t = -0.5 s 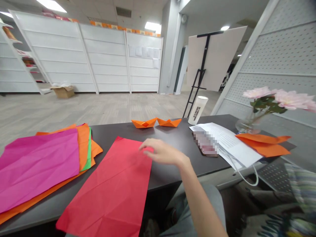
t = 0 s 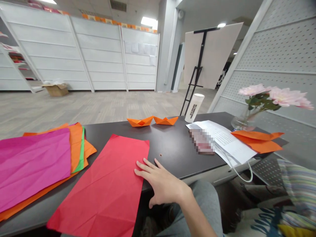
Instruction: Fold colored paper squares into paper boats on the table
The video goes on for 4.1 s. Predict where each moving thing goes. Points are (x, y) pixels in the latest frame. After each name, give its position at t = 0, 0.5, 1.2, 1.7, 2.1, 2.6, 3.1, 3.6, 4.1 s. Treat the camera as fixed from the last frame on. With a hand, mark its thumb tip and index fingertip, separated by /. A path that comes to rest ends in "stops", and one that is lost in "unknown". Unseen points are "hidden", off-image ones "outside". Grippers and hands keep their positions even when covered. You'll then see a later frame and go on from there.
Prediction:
red paper sheet: (110, 184) (119, 190) (113, 168) (118, 162) (121, 159) (121, 161) (120, 167) (125, 176) (119, 168)
right hand: (149, 206)/(134, 172) (146, 193)/(140, 179) (145, 162)/(144, 166) (145, 162)/(146, 155) (121, 191)/(114, 173) (135, 195)/(128, 172) (142, 187)/(135, 181) (144, 208)/(136, 174) (138, 165)/(136, 158)

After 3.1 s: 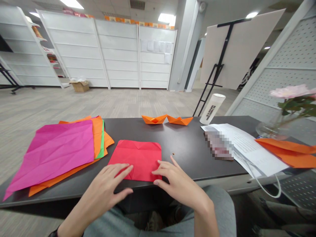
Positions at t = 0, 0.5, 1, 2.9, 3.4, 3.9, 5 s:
red paper sheet: (137, 159) (142, 168) (136, 160) (134, 158) (143, 158) (145, 159) (138, 165)
left hand: (129, 188)/(133, 170) (124, 178)/(131, 179) (122, 167)/(121, 157) (121, 167)/(123, 155) (140, 181)/(143, 169) (141, 181)/(147, 174) (123, 190)/(134, 177)
right hand: (155, 181)/(149, 174) (157, 201)/(150, 168) (151, 160)/(150, 153) (151, 165)/(150, 153) (164, 160)/(160, 157) (177, 169)/(160, 155) (156, 166)/(148, 169)

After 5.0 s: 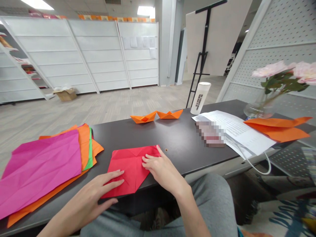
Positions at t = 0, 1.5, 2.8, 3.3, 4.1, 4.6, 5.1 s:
red paper sheet: (129, 169) (137, 163) (142, 157) (143, 146) (143, 153) (145, 151) (143, 148)
left hand: (116, 198)/(126, 182) (132, 164)/(135, 160) (128, 169)/(138, 160) (125, 147)/(127, 142) (126, 153)/(131, 154) (128, 162)/(133, 156) (125, 153)/(130, 150)
right hand: (148, 166)/(140, 171) (149, 163)/(142, 154) (156, 168)/(151, 157) (158, 147)/(156, 145) (160, 159)/(151, 153) (165, 162)/(152, 155) (162, 150)/(157, 150)

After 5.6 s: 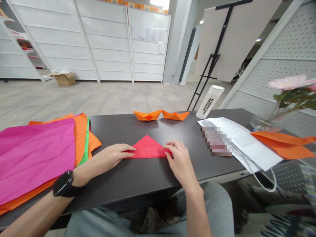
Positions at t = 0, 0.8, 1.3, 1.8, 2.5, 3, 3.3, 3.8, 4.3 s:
left hand: (124, 155)/(135, 156) (122, 162)/(127, 161) (131, 155)/(130, 148) (130, 152)/(131, 145) (127, 152)/(129, 153) (128, 151)/(129, 151) (128, 151)/(128, 151) (128, 151)/(129, 146) (128, 152)/(129, 144)
right hand: (166, 153)/(160, 148) (164, 164)/(161, 151) (164, 158)/(159, 154) (166, 154)/(164, 148) (166, 152)/(161, 156) (172, 146)/(167, 145) (166, 159)/(164, 146) (167, 156)/(166, 161) (164, 162)/(162, 154)

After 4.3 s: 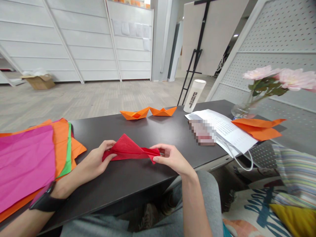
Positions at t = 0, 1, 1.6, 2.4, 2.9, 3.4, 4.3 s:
left hand: (116, 153)/(116, 145) (115, 153)/(119, 139) (117, 155)/(119, 139) (117, 154)/(117, 138) (119, 154)/(118, 150) (117, 150)/(113, 150) (116, 150)/(114, 151)
right hand: (152, 158)/(150, 151) (153, 160)/(149, 152) (152, 152)/(150, 154) (151, 152)/(155, 151) (151, 154)/(154, 156) (152, 153)/(153, 150) (150, 154)/(148, 157)

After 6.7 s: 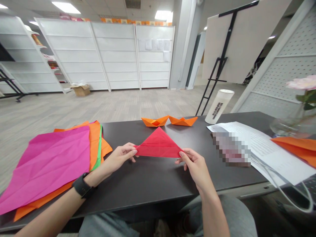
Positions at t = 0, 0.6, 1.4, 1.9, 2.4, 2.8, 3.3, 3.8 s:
left hand: (139, 150)/(137, 160) (139, 151)/(136, 154) (138, 149)/(134, 142) (140, 156)/(136, 153) (139, 153)/(136, 149) (137, 150)/(135, 146) (137, 150)/(134, 148) (137, 154)/(136, 149)
right hand: (179, 151)/(177, 150) (181, 151)/(179, 152) (179, 151)/(180, 146) (180, 150)/(182, 146) (180, 150)/(182, 145) (178, 151)/(181, 145) (176, 152)/(179, 145) (176, 152)/(176, 153)

